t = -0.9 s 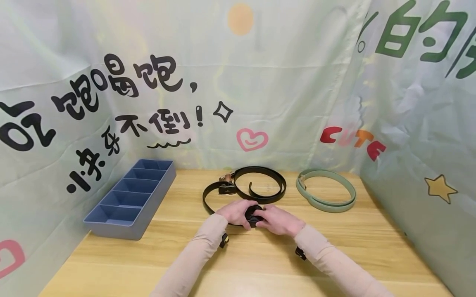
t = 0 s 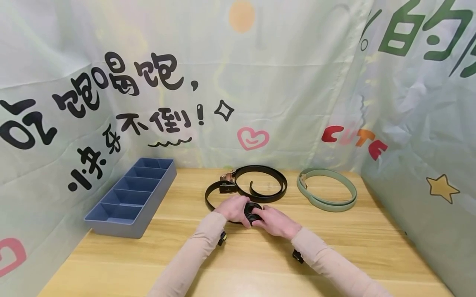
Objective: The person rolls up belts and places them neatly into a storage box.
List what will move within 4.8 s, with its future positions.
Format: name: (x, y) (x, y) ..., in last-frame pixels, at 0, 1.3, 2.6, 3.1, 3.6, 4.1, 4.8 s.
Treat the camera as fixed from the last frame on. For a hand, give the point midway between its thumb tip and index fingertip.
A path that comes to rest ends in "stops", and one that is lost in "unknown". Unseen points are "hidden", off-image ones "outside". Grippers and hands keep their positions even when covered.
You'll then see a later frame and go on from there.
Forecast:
left hand: (254, 220) (256, 218) (255, 220) (257, 221) (258, 216) (247, 205) (231, 196)

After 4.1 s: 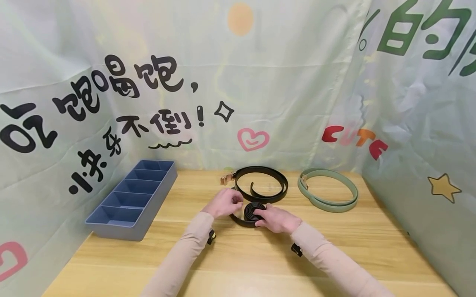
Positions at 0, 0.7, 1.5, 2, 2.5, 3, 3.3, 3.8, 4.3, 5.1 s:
black belt with dark buckle: (253, 214) (253, 213) (254, 213) (253, 215) (253, 214) (251, 212) (249, 212) (247, 211) (245, 211) (241, 217)
left hand: (248, 206) (232, 197) (257, 213) (256, 218) (255, 217) (252, 217) (252, 214) (252, 211) (230, 203) (245, 204)

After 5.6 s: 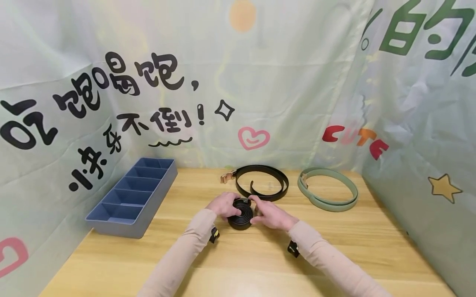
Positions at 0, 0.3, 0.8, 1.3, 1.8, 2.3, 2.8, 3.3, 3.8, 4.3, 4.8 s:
black belt with dark buckle: (241, 214) (240, 212) (246, 204) (246, 205) (245, 200) (238, 196) (227, 192) (196, 187) (157, 174) (144, 178) (145, 180)
left hand: (245, 207) (243, 204) (247, 196) (248, 196) (250, 191) (247, 201) (237, 196) (202, 187) (161, 172) (147, 178) (149, 179)
right hand: (253, 210) (253, 208) (252, 196) (250, 199) (249, 199) (241, 200) (229, 198) (216, 192) (198, 210) (163, 219) (142, 231)

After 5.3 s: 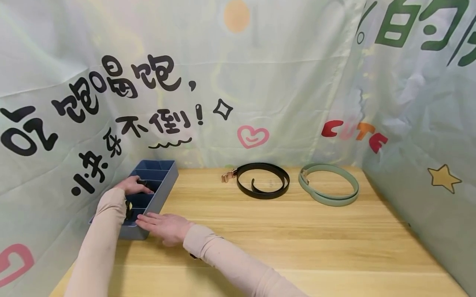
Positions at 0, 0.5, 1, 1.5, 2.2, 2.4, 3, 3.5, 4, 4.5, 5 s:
left hand: (147, 184) (144, 184) (150, 178) (172, 183) (214, 199) (229, 201) (253, 195) (253, 201) (243, 201) (243, 205) (238, 206)
right hand: (151, 232) (154, 232) (164, 223) (208, 209) (260, 190) (260, 194) (266, 203) (260, 205) (271, 203) (254, 216) (251, 216)

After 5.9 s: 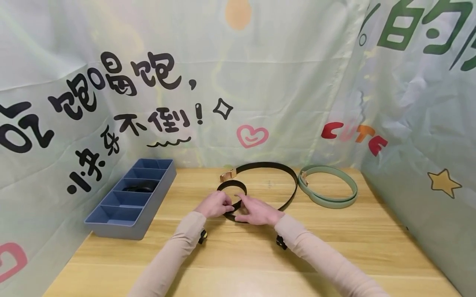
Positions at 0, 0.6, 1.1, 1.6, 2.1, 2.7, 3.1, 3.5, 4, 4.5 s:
black belt with gold buckle: (257, 191) (254, 193) (255, 203) (255, 203) (256, 204) (255, 203) (254, 203) (256, 203) stops
left hand: (235, 210) (247, 207) (237, 196) (243, 201) (245, 200) (244, 197) (238, 200) (235, 198) (238, 201) (234, 199)
right hand: (239, 209) (253, 206) (251, 202) (250, 202) (248, 197) (246, 193) (245, 196) (246, 197) (241, 192) (239, 194)

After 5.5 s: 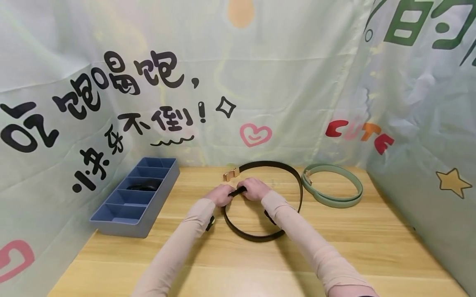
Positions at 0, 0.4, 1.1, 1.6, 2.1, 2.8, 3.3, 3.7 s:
left hand: (236, 199) (238, 198) (237, 200) (238, 198) (237, 199) (244, 195) stops
right hand: (244, 192) (246, 194) (242, 195) (246, 197) (244, 194) (246, 193) (247, 199) (243, 202)

